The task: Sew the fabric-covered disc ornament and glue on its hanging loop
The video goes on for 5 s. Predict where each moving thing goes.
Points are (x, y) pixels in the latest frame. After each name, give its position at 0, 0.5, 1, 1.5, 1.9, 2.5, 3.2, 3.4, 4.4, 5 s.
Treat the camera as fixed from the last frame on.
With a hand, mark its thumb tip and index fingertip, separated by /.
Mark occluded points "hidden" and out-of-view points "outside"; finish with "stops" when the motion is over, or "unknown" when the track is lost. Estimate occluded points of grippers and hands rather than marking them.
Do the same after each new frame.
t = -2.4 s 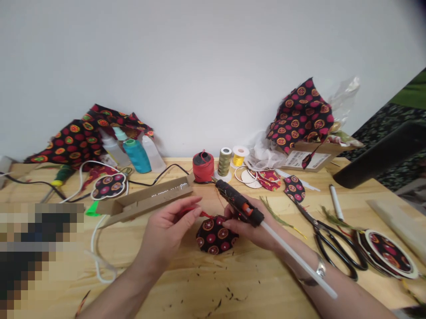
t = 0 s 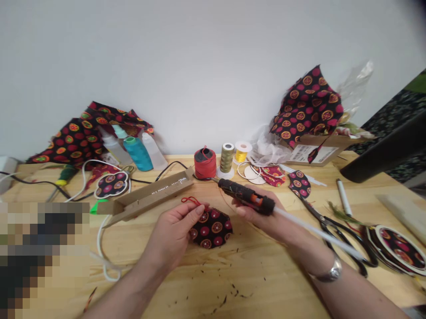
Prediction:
patterned fabric disc ornament with red loop: (212, 229) (213, 229) (213, 229) (213, 229) (214, 232) (213, 231) (213, 232) (213, 231) (220, 251) (217, 257)
black hot glue gun: (247, 198) (252, 207) (252, 208) (250, 209) (250, 212) (254, 208) (256, 207) (256, 209) (265, 210) (267, 213)
left hand: (206, 206)/(209, 207) (206, 207)/(209, 208) (206, 207)/(209, 209) (206, 208)/(209, 211) (206, 209)/(209, 213) (206, 210)/(208, 213) (207, 211)/(211, 216) (207, 211)/(210, 218) (214, 224)/(220, 224) (212, 220)/(215, 227)
right hand: (235, 211)/(237, 207) (243, 220)/(263, 219) (242, 221)/(264, 220) (240, 224)/(261, 222) (239, 226)/(261, 225) (243, 222)/(266, 222) (246, 221)/(266, 223) (244, 223)/(265, 225) (264, 230)/(275, 226) (266, 227)/(274, 225)

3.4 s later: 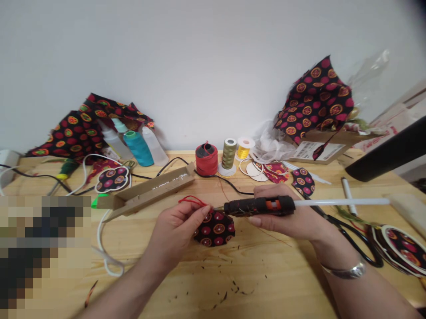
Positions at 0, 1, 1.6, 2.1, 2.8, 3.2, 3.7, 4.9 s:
patterned fabric disc ornament with red loop: (215, 228) (222, 249) (219, 254) (219, 231) (222, 220) (213, 216) stops
black hot glue gun: (260, 206) (269, 207) (271, 210) (261, 196) (257, 195) (267, 203) (263, 207) (266, 203)
left hand: (209, 208)/(212, 214) (216, 221)/(223, 221) (213, 217)/(217, 224) (210, 210)/(213, 218) (216, 214)/(219, 207) (209, 206)/(211, 202) stops
right hand: (248, 220)/(268, 222) (268, 228)/(279, 224) (271, 225)/(278, 223) (249, 233)/(244, 207) (238, 211)/(241, 209) (252, 217)/(265, 215) (248, 219)/(267, 219) (251, 215)/(273, 217)

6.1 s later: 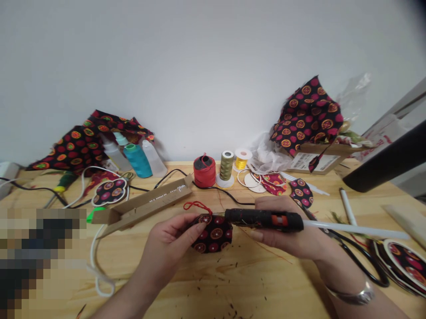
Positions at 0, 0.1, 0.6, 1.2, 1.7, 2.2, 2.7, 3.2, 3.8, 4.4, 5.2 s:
patterned fabric disc ornament with red loop: (212, 233) (212, 232) (214, 233) (214, 232) (213, 229) (213, 229) (216, 241) (218, 252) (219, 250) stops
black hot glue gun: (264, 220) (266, 219) (264, 219) (267, 215) (265, 215) (265, 216) (271, 215) (264, 217) (265, 214) (267, 212) (262, 215)
left hand: (205, 224)/(208, 219) (205, 225)/(208, 219) (206, 225)/(209, 219) (207, 224)/(210, 218) (205, 226)/(209, 219) (206, 225)/(210, 219) (209, 227)/(212, 223) (210, 231)/(213, 229) (208, 232)/(210, 232) stops
right hand: (248, 232)/(271, 232) (249, 232)/(272, 231) (250, 235)/(270, 234) (253, 229)/(272, 230) (252, 230)/(272, 230) (251, 232)/(269, 232) (260, 230)/(274, 229) (261, 236)/(268, 236) (267, 230)/(257, 230) (271, 226)/(259, 228) (266, 230)/(257, 231)

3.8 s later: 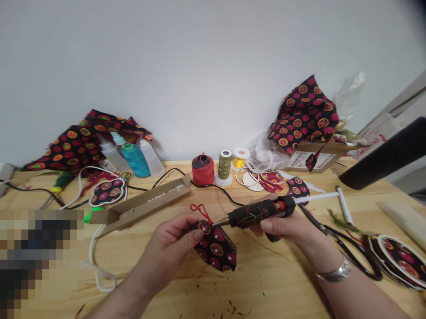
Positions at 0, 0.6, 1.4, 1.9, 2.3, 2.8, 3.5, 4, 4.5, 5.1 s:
patterned fabric disc ornament with red loop: (216, 247) (216, 247) (216, 246) (216, 245) (215, 244) (212, 237) (195, 222) (200, 224) (201, 225) (201, 227)
black hot glue gun: (262, 212) (264, 210) (259, 213) (263, 211) (262, 212) (259, 193) (229, 229) stops
left hand: (205, 230)/(208, 230) (205, 230)/(208, 231) (206, 231)/(209, 230) (209, 230)/(213, 229) (208, 229)/(210, 228) (205, 223)/(209, 219) (188, 209)/(188, 202) (193, 211)/(193, 204) (196, 212)/(199, 207) (197, 213)/(201, 209)
right hand: (263, 227)/(254, 228) (267, 223)/(256, 226) (262, 227)/(254, 228) (267, 227)/(260, 227) (263, 227)/(257, 228) (248, 202)/(251, 207) (237, 233)/(234, 222) (253, 206)/(245, 196) (299, 230)/(294, 224) (300, 234)/(291, 224)

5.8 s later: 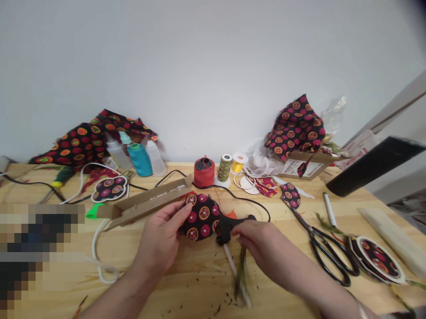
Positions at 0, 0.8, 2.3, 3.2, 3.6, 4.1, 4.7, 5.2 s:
patterned fabric disc ornament with red loop: (200, 217) (200, 218) (205, 223) (222, 200) (219, 206) (208, 217) (204, 207) (210, 206)
black hot glue gun: (226, 227) (244, 211) stops
green tassel with yellow cord: (240, 269) (267, 229) (223, 246) (239, 226) (240, 232) (231, 237) hidden hidden
left hand: (194, 205)/(195, 198) (195, 205)/(198, 201) (192, 211)/(195, 205) (215, 260)/(203, 278) (193, 217)/(187, 194) (208, 217)/(210, 208) (203, 207)/(206, 206) (211, 204)/(213, 202)
right hand: (247, 241)/(231, 242) (262, 204)/(250, 195) (209, 219)/(218, 230) (230, 197)/(226, 204) (227, 200)/(221, 208) (221, 206)/(221, 214) (211, 263)/(201, 259) (222, 228)/(218, 232)

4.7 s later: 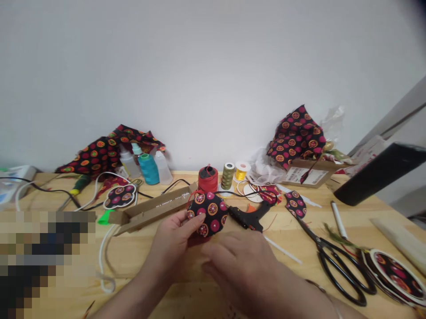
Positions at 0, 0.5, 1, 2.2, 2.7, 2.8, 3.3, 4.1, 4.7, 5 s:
patterned fabric disc ornament with red loop: (207, 214) (213, 213) (209, 211) (215, 216) (220, 209) (219, 208) (217, 206) (221, 211) stops
green tassel with yellow cord: hidden hidden hidden (222, 270) (241, 250) (247, 242) (236, 250) (224, 229) stops
left hand: (207, 214)/(209, 213) (214, 211)/(217, 210) (208, 210)/(210, 211) (211, 211)/(203, 204) (212, 212)/(215, 203) (214, 214)/(215, 202) (214, 216)/(211, 211) (216, 217)/(215, 212) stops
right hand: (213, 269)/(204, 266) (225, 235)/(221, 239) unknown

